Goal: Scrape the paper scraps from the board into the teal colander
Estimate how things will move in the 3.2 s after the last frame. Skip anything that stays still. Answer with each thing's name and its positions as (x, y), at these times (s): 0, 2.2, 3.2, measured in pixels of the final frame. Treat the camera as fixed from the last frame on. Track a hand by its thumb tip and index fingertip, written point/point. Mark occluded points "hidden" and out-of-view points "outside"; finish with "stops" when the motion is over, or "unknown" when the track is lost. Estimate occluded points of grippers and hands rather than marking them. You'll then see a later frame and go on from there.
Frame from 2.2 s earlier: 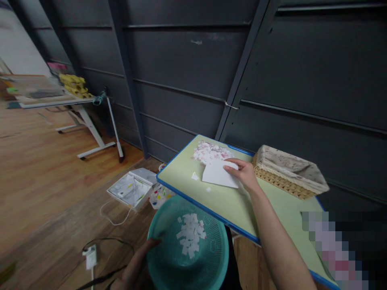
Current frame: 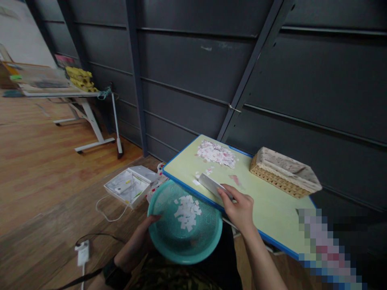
teal colander: (185, 222) (166, 211) (175, 219)
white flat scraper: (213, 187) (229, 191) (222, 170)
left hand: (164, 215)/(171, 214) (149, 212)/(152, 206) (156, 214)/(159, 212)
right hand: (221, 191)/(217, 189) (238, 193)/(237, 194) (231, 171)/(229, 171)

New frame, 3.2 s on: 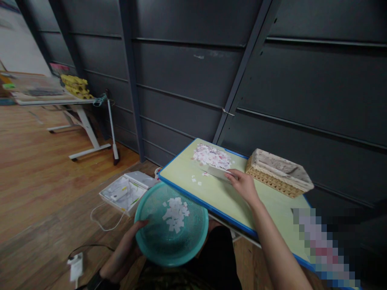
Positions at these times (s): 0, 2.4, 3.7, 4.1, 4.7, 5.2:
white flat scraper: (218, 172) (225, 179) (218, 187) (216, 176) (206, 174) (197, 191)
small bunch of paper scraps: (197, 180) (197, 180) (197, 180) (197, 180) (197, 180) (190, 193)
right hand: (227, 173)/(224, 174) (229, 173)/(227, 173) (224, 185)/(220, 185) (220, 175)/(218, 174) (212, 175)/(209, 176) (205, 196)/(198, 196)

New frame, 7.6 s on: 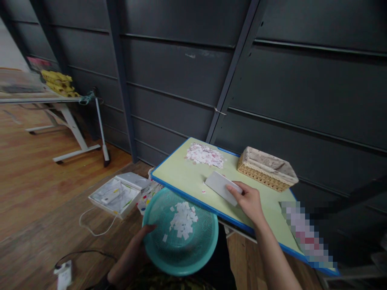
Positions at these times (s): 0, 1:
right hand: (228, 187)/(226, 186) (224, 179)/(222, 181)

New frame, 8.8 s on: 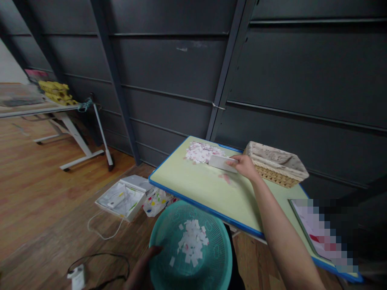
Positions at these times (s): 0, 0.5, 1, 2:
white flat scraper: (223, 164) (225, 166) (205, 162) (213, 166)
right hand: (227, 161)/(229, 166) (230, 165)/(232, 168) (212, 163)/(208, 162) (219, 165)/(218, 169)

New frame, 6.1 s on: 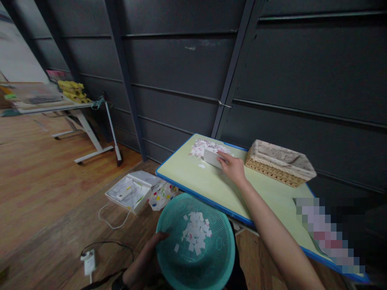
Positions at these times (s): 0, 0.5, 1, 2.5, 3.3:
teal colander: hidden hidden (196, 241) hidden (186, 230)
white flat scraper: (213, 159) (212, 159) (215, 161) (218, 165) (214, 171)
small bunch of paper scraps: (202, 165) (202, 165) (202, 165) (202, 165) (196, 176)
right hand: (219, 158)/(216, 153) (218, 160)/(215, 155) (220, 159)/(217, 154) (222, 159)/(221, 155) (216, 166)/(215, 161)

